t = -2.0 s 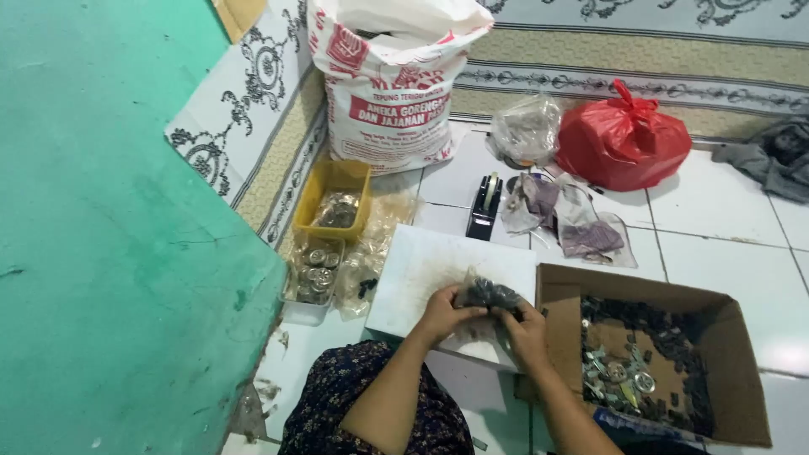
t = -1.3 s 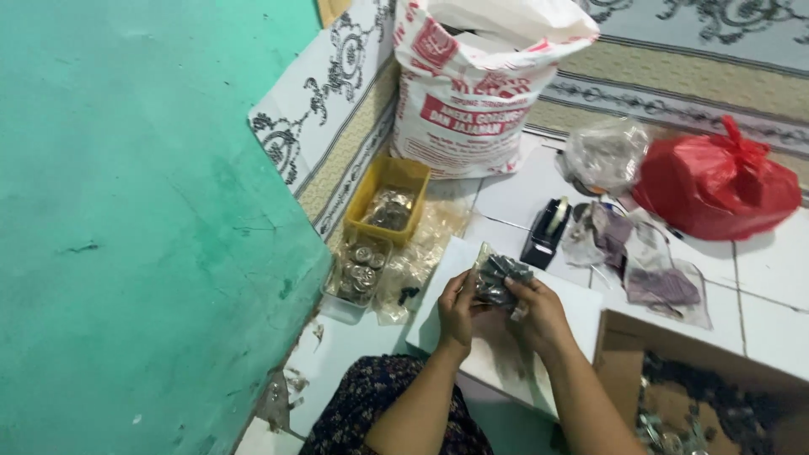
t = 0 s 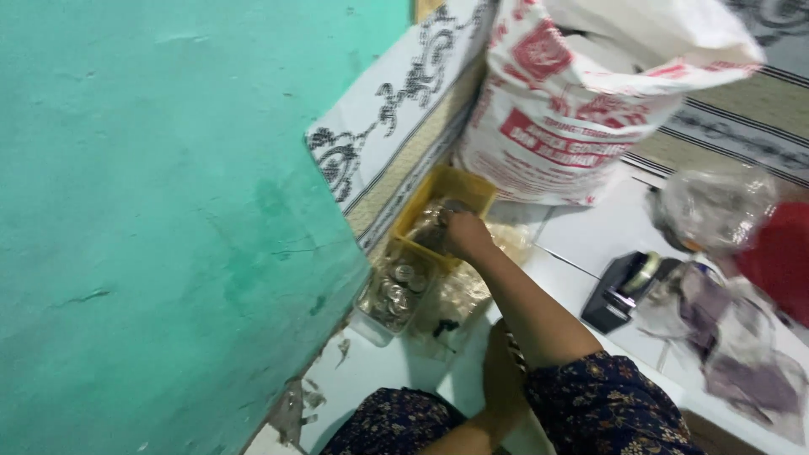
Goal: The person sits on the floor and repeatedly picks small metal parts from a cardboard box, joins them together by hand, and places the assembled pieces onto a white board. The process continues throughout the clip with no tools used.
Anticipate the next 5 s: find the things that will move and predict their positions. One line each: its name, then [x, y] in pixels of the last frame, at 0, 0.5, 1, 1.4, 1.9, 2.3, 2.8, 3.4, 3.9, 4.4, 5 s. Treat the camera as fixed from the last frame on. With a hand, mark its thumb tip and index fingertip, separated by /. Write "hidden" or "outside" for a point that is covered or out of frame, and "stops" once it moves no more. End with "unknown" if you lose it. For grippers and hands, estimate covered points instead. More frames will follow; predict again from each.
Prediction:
clear plastic bag of dark parts: [434, 225] [452, 243] stops
left hand: [514, 362]/[496, 341] [529, 364]/[520, 341] outside outside outside outside outside outside outside outside outside
right hand: [450, 231]/[446, 222] [651, 390]/[654, 361] outside outside outside outside outside outside outside outside outside

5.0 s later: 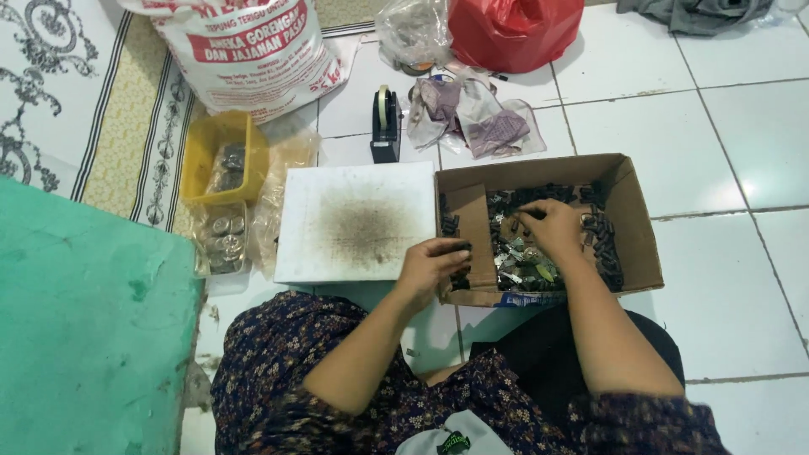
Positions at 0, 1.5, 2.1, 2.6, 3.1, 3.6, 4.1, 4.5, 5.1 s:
small black clip part: [466, 249] [440, 265] [444, 267] [449, 266] [329, 189] [304, 189] [301, 178] [304, 178] [289, 181]
left hand: [471, 255]/[464, 240] [436, 270]/[434, 261] [438, 271]/[434, 264] [444, 272]/[435, 259] [330, 193]/[321, 187] [292, 189]/[286, 181] [289, 184]/[285, 168] [290, 187]/[282, 167] [486, 201]/[491, 186]
right hand: [523, 214]/[523, 207] [441, 269]/[441, 260] [439, 266]/[442, 263] [443, 263]/[445, 261] [449, 247]/[452, 239] [299, 187]/[295, 181] [299, 178]/[298, 172] [305, 179]/[302, 167] [562, 188]/[567, 174]

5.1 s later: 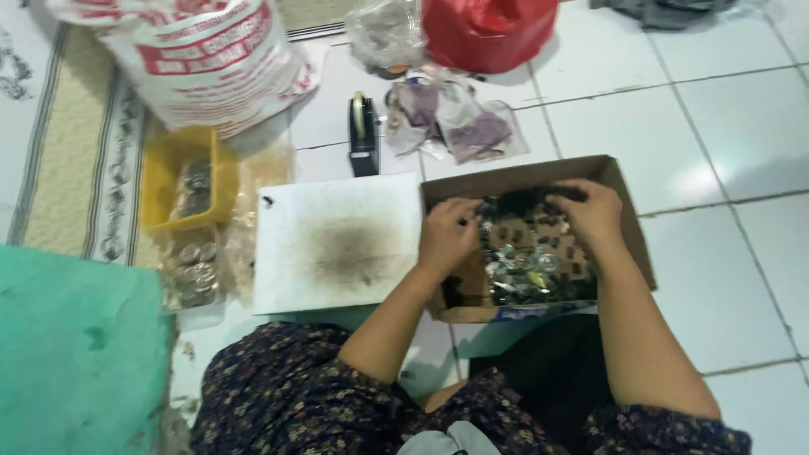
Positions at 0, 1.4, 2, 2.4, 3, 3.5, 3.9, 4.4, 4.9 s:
small black clip part: hidden [521, 233] [517, 230] [512, 237] [504, 243] [417, 266] [292, 246] [256, 211] [253, 208]
left hand: [477, 218]/[481, 203] [521, 242]/[520, 235] [513, 236]/[509, 226] [510, 240]/[507, 232] [502, 251]/[499, 240] [413, 274]/[410, 263] [288, 253]/[288, 242] [250, 233]/[221, 209] [256, 229]/[228, 204]
right hand: [554, 200]/[558, 185] [529, 230]/[528, 225] [527, 228]/[530, 222] [524, 239]/[523, 231] [510, 244]/[508, 243] [419, 269]/[422, 266] [288, 255]/[297, 240] [253, 211]/[258, 206] [259, 210]/[257, 202]

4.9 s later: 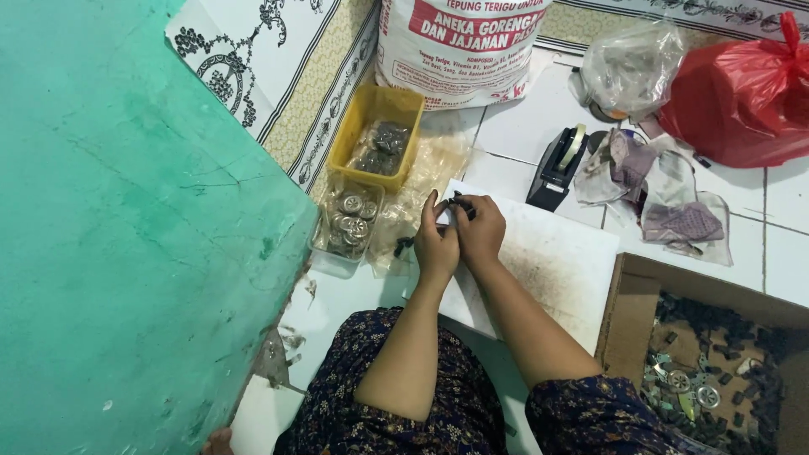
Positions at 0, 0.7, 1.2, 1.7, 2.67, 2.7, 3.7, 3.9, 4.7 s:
small black clip part: hidden hidden hidden hidden [687, 343] [687, 343] [657, 376] [637, 379] [627, 383]
left hand: [450, 229]/[435, 191] [484, 238]/[481, 211] [704, 387]/[716, 378] [714, 381]/[716, 369] [697, 347]/[685, 337] [696, 348]/[682, 337] [664, 395]/[655, 368] [634, 393]/[632, 369] [618, 387]/[623, 369]
right hand: [455, 208]/[458, 200] [493, 235]/[498, 227] [748, 384]/[752, 371] [737, 383]/[733, 376] [719, 389]/[708, 378] [721, 392]/[711, 381] [666, 382]/[669, 369] [646, 381]/[653, 370] [636, 392]/[634, 380]

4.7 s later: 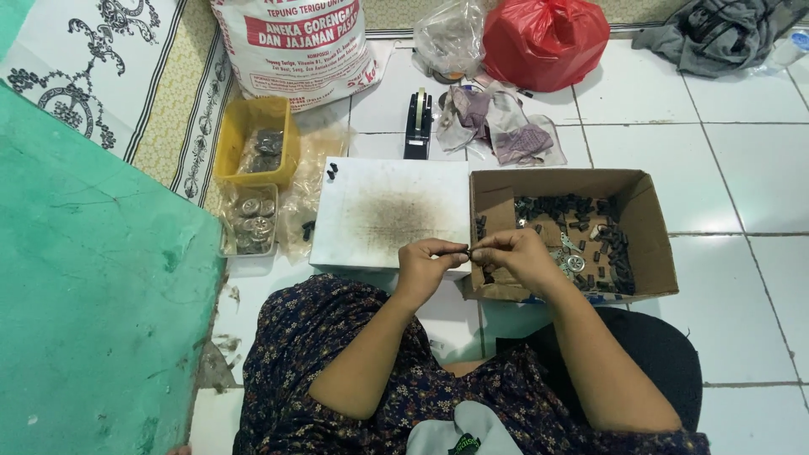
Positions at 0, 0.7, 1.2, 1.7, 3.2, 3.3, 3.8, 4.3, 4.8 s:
small black clip part: [469, 253] [458, 247] [438, 225] [341, 195] [329, 185] stops
left hand: [462, 257]/[462, 243] [454, 251]/[451, 236] [436, 231]/[433, 219] [341, 202]/[334, 187] [471, 223]/[475, 210] [504, 239]/[510, 231] [552, 246]/[550, 241] [547, 240]/[546, 230] [533, 235]/[529, 228]
right hand: [473, 255]/[473, 249] [456, 249]/[460, 244] [438, 226]/[440, 223] [345, 200]/[346, 192] [481, 202]/[483, 193] [525, 213]/[528, 204] [594, 257]/[597, 251] [567, 236]/[572, 238] [550, 245]/[551, 237]

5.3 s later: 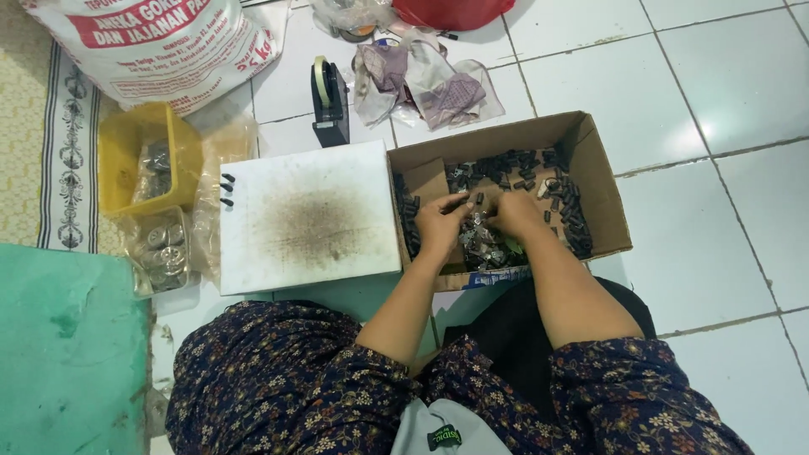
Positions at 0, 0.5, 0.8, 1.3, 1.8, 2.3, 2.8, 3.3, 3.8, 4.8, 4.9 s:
small black clip part: [465, 198] [455, 199] [455, 199] [456, 195] [407, 204] [372, 232] [373, 238] [380, 237] stops
left hand: [468, 203]/[464, 194] [460, 205]/[458, 197] [456, 204]/[453, 197] [456, 198]/[452, 193] [405, 211]/[407, 203] [367, 237]/[372, 229] [373, 237]/[377, 231] [377, 236]/[379, 229] [374, 238]/[378, 230] [379, 240]/[380, 234] [380, 241]/[381, 234]
right hand: [488, 222]/[491, 214] [486, 210]/[487, 203] [480, 211]/[482, 207] [482, 214]/[487, 206] [424, 205]/[425, 195] [374, 237]/[373, 227] [378, 238]/[378, 234] stops

